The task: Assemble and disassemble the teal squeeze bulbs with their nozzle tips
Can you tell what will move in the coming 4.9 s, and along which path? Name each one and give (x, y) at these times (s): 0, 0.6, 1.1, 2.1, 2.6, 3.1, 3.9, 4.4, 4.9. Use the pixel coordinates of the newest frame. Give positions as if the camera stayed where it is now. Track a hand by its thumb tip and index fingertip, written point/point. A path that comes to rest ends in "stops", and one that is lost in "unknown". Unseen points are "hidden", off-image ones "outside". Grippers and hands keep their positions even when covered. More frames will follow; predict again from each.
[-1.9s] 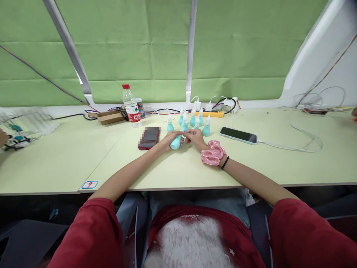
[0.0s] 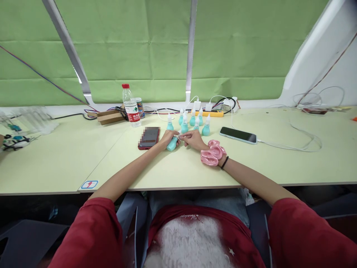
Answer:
translucent white nozzle tip: (178, 137) (179, 136) (179, 136) (179, 136) (180, 136) (182, 135) (177, 130) (177, 131) (182, 134)
right hand: (179, 138)/(179, 139) (181, 138)/(179, 138) (182, 136)/(181, 136) (181, 137)/(179, 139) (181, 137)/(182, 138) (181, 135)/(180, 135) (179, 141)/(182, 143) (180, 139)/(182, 141) (183, 131)/(183, 130)

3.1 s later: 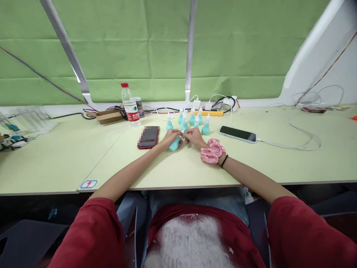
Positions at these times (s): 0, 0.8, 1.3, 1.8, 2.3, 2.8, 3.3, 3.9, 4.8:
teal squeeze bulb: (174, 144) (169, 142) (170, 142) (172, 144) (172, 144) (174, 138) (174, 136) (175, 134) (188, 133)
translucent white nozzle tip: (181, 135) (176, 129) (177, 130) (182, 133) (183, 133) (175, 126) (173, 124) (171, 123) (179, 130)
left hand: (184, 132)/(185, 134) (178, 129)/(178, 129) (178, 130)/(177, 131) (184, 136)/(184, 134) (186, 138)/(184, 136) (178, 125)/(177, 130) (177, 125)/(175, 128) (176, 124)/(174, 124) (183, 129)/(181, 132)
right hand: (180, 134)/(180, 134) (179, 141)/(181, 142) (180, 139)/(181, 140) (183, 131)/(182, 129) (185, 134)/(184, 132) (180, 136)/(184, 143) (180, 136)/(186, 143) (180, 134)/(182, 133) (183, 134)/(182, 128)

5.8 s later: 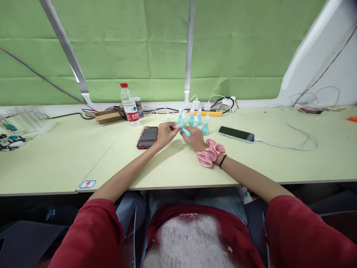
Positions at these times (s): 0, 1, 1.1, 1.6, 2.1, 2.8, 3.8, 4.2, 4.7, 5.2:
teal squeeze bulb: (169, 124) (169, 124) (169, 124) (170, 126) (171, 126) (170, 129) (174, 122) (185, 124) (189, 129) (189, 132)
translucent white nozzle tip: (177, 127) (183, 142) stops
translucent white nozzle tip: (168, 118) (168, 118) (168, 118) (168, 117) (173, 118) hidden (180, 116) (188, 117) (183, 121) (181, 126)
right hand: (182, 132)/(181, 130) (184, 131)/(186, 128) (185, 131)/(186, 128) (184, 131)/(186, 128) (185, 131)/(186, 128) (185, 131)/(186, 129) (185, 129)/(186, 127) (187, 126)/(186, 124) (185, 129)/(185, 125) (184, 131)/(184, 129)

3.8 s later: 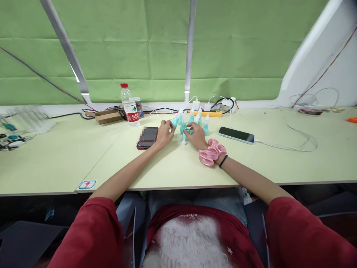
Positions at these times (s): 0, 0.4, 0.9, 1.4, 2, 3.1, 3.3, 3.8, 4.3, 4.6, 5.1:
teal squeeze bulb: (175, 122) (185, 125) (189, 130) (190, 132) (189, 132) (189, 132) (189, 132) (189, 132) (188, 135) stops
translucent white nozzle tip: (180, 116) (188, 117) (183, 122) (181, 127) stops
left hand: (174, 128)/(174, 128) (186, 132)/(183, 133) (179, 122)/(180, 123) (179, 122)/(180, 126) (177, 124)/(177, 128) (176, 127)/(177, 128) (178, 125)/(180, 128) (181, 128)/(182, 129) stops
right hand: (185, 130)/(186, 127) (188, 126)/(187, 124) (185, 129)/(186, 125) (184, 131)/(185, 130) (183, 132)/(185, 131) (183, 132)/(185, 132) (183, 132)/(185, 132) (183, 130)/(184, 133) (184, 128)/(184, 136) stops

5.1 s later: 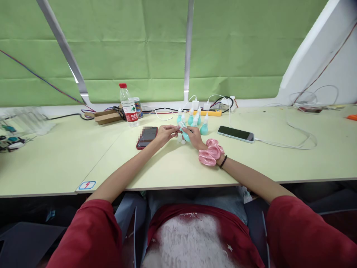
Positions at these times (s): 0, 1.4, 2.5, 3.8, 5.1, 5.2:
translucent white nozzle tip: (181, 126) (181, 128) (181, 128) (176, 132) (173, 135) (173, 134)
right hand: (183, 128)/(184, 136) (183, 129)/(187, 137) (183, 128)/(183, 135) (180, 133)/(184, 138) (174, 139)/(177, 139) (175, 137)/(177, 137)

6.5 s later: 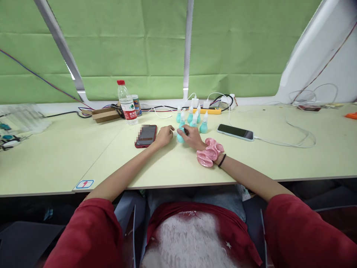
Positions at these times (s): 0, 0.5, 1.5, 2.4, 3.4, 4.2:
teal squeeze bulb: (180, 137) (181, 134) (169, 129) hidden (167, 126) (167, 126)
teal squeeze bulb with nozzle: (204, 127) (204, 127) hidden (205, 119) (203, 119) (192, 127)
left hand: (176, 132)/(175, 130) (176, 128)/(180, 128) (171, 133)/(169, 126) (179, 132)/(179, 125) (180, 139)/(182, 134) (180, 135)/(180, 135)
right hand: (178, 130)/(180, 133) (180, 127)/(180, 130) (192, 120)/(191, 119) (201, 119)/(206, 112) (199, 120)/(204, 116) (187, 128)/(192, 125)

